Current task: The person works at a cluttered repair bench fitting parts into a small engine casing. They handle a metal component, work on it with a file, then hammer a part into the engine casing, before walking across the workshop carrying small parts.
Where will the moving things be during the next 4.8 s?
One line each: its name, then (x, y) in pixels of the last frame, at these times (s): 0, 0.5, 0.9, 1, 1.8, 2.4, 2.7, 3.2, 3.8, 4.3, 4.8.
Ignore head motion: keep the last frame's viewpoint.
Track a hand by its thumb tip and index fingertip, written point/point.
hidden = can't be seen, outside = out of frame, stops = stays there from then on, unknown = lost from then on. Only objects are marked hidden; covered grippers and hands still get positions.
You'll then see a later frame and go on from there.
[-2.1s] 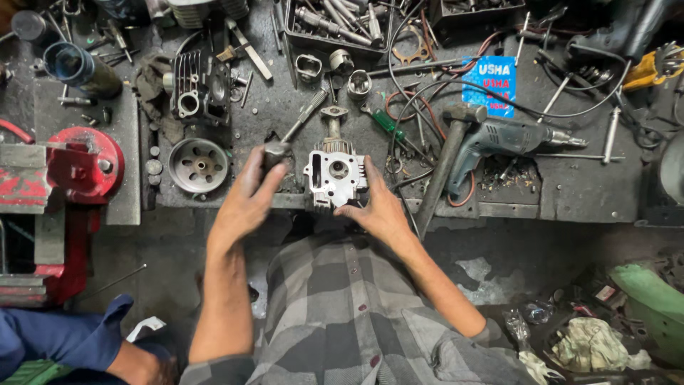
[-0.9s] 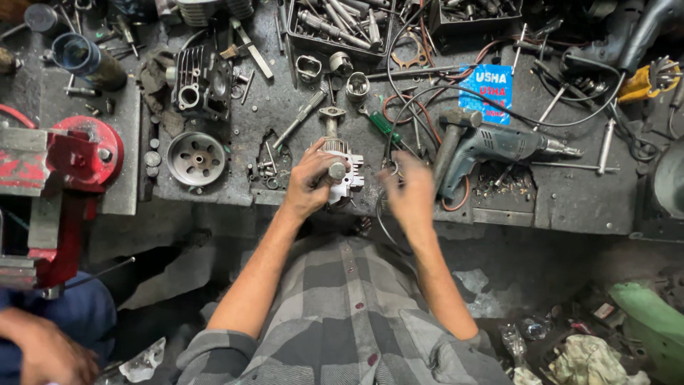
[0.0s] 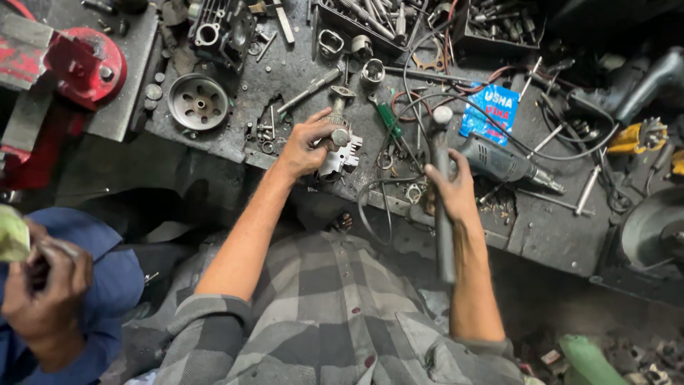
steel punch rod: (339, 139) (345, 135) (358, 140) (354, 137) (353, 136) (351, 135) (343, 135) (351, 133) (348, 133) (347, 132) (344, 142)
hammer with grey handle: (442, 182) (406, 195) (466, 218) (356, 204) (368, 193) (363, 205) (355, 202) (353, 210) (354, 204) (355, 210) (394, 213)
left hand: (323, 146)/(345, 133) (330, 144)/(350, 130) (342, 146)/(363, 133) (343, 141)/(363, 130) (338, 141)/(360, 128) (335, 140)/(358, 128) (335, 141)/(356, 122) (336, 140)/(359, 125) (334, 139)/(358, 121) (339, 138)/(356, 116) (328, 149)/(350, 133)
right hand: (430, 170)/(443, 154) (416, 187)/(407, 173) (465, 225)/(447, 192) (374, 177)/(379, 178) (400, 161)/(391, 171) (389, 174)/(382, 180) (374, 172)/(374, 187) (396, 192)/(387, 186) (373, 172)/(369, 177) (371, 172)/(364, 178) (390, 158)/(388, 164)

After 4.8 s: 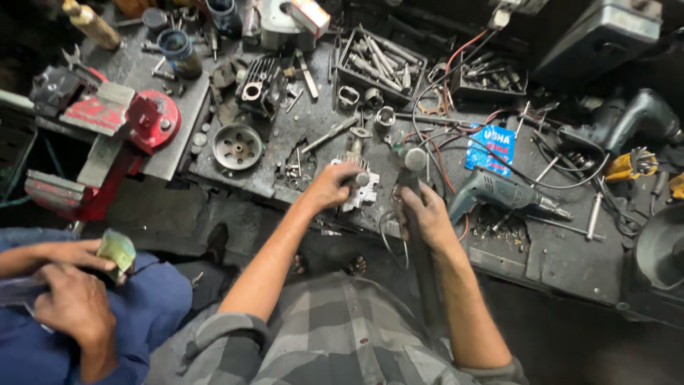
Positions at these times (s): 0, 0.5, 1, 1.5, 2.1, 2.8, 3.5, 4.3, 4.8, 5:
small metal engine casing: (358, 189) (343, 190) (343, 190) (322, 196) (303, 210) (382, 185) (389, 178) stops
steel punch rod: (360, 180) (326, 153) (318, 117) stops
hammer with grey handle: (417, 225) (496, 235) (535, 225) (540, 207) stops
thin metal hand file: hidden hidden hidden hidden hidden hidden (402, 39) (401, 42) (452, 145) (395, 208)
left hand: (345, 188)/(365, 173) (327, 162)/(330, 154) (350, 135)/(328, 125) (313, 129)/(306, 139) (272, 155)/(295, 169) (370, 154)/(350, 137) (309, 206)/(303, 217) (317, 214)/(308, 227) (303, 191)/(296, 206) (314, 180)/(307, 186)
right hand: (404, 191)/(402, 197) (488, 205)/(493, 202) (519, 202)/(539, 193) (494, 189)/(500, 178) (339, 215)/(345, 199) (422, 208)/(428, 200) (416, 54)/(411, 42) (414, 55)/(412, 49) (422, 158)/(414, 143) (375, 214)/(367, 216)

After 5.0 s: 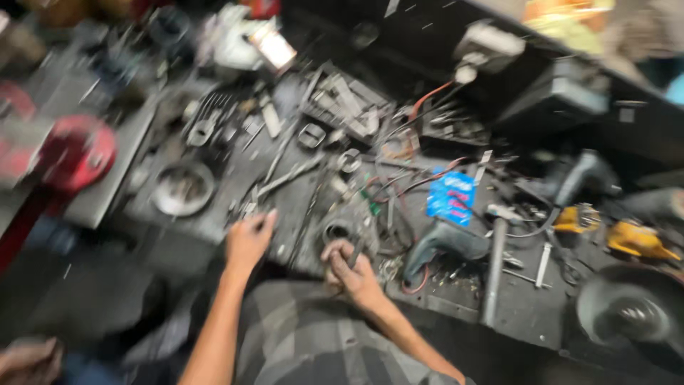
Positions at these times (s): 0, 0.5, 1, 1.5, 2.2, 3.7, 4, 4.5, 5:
thin metal hand file: (356, 252) (365, 244) (324, 265) (324, 273) (324, 260) (308, 249) (319, 252) (329, 251) (340, 245)
small metal pin: hidden (283, 289) (294, 300) (287, 264) (311, 264) stops
left hand: (273, 215)/(266, 219) (287, 290)/(292, 280) (293, 303)/(301, 295) (283, 269)/(290, 260) (311, 270)/(311, 257) (303, 269)/(300, 260) stops
right hand: (335, 258)/(327, 259) (365, 269)/(354, 257) (330, 288)/(326, 268) (325, 305)/(321, 280) (325, 287)/(332, 266) (313, 280)/(317, 264) (319, 277)/(326, 262) (326, 274)/(329, 266) (334, 272)/(341, 264)

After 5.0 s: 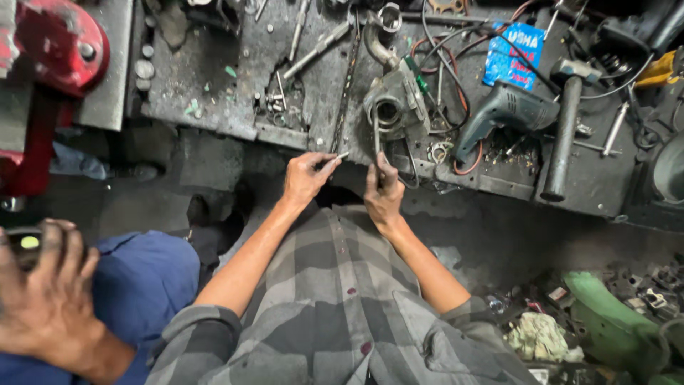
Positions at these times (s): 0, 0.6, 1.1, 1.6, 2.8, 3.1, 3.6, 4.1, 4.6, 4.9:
thin metal hand file: (376, 135) (373, 135) (361, 142) (344, 142) (354, 148) (363, 142) (344, 143) (341, 148) (361, 144) (353, 144)
right hand: (373, 165)/(379, 155) (368, 165)/(374, 155) (362, 170)/(367, 157) (354, 176)/(354, 163) (356, 170)/(360, 161) (362, 169)/(368, 156) (354, 177)/(354, 162) (348, 178)/(350, 165) (359, 170)/(363, 161) (354, 174)/(357, 162)

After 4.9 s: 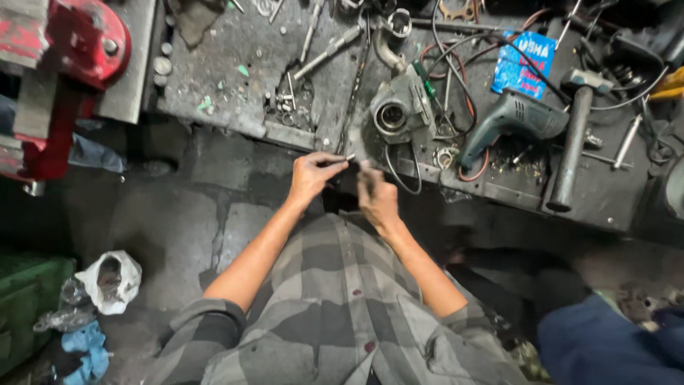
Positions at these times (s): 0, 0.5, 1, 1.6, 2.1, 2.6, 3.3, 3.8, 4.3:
thin metal hand file: (360, 148) (374, 147) (344, 150) (373, 143) (362, 148) (350, 145) (362, 149) (374, 147) (368, 148)

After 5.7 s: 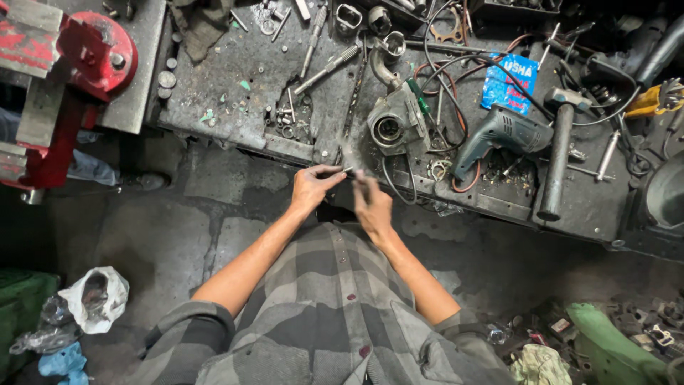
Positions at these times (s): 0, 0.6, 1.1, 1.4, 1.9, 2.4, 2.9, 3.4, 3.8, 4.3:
thin metal hand file: (352, 159) (346, 157) (347, 157) (344, 159) (359, 159) (364, 158) (355, 159) (345, 155) (366, 157) (347, 153)
right hand: (356, 183)/(359, 176) (354, 184)/(357, 173) (357, 186)/(357, 175) (353, 187)/(354, 175) (360, 181)/(363, 173) (364, 181)/(369, 173) (360, 181)/(362, 172) (356, 184)/(357, 172) (367, 178)/(372, 168) (356, 181)/(357, 170)

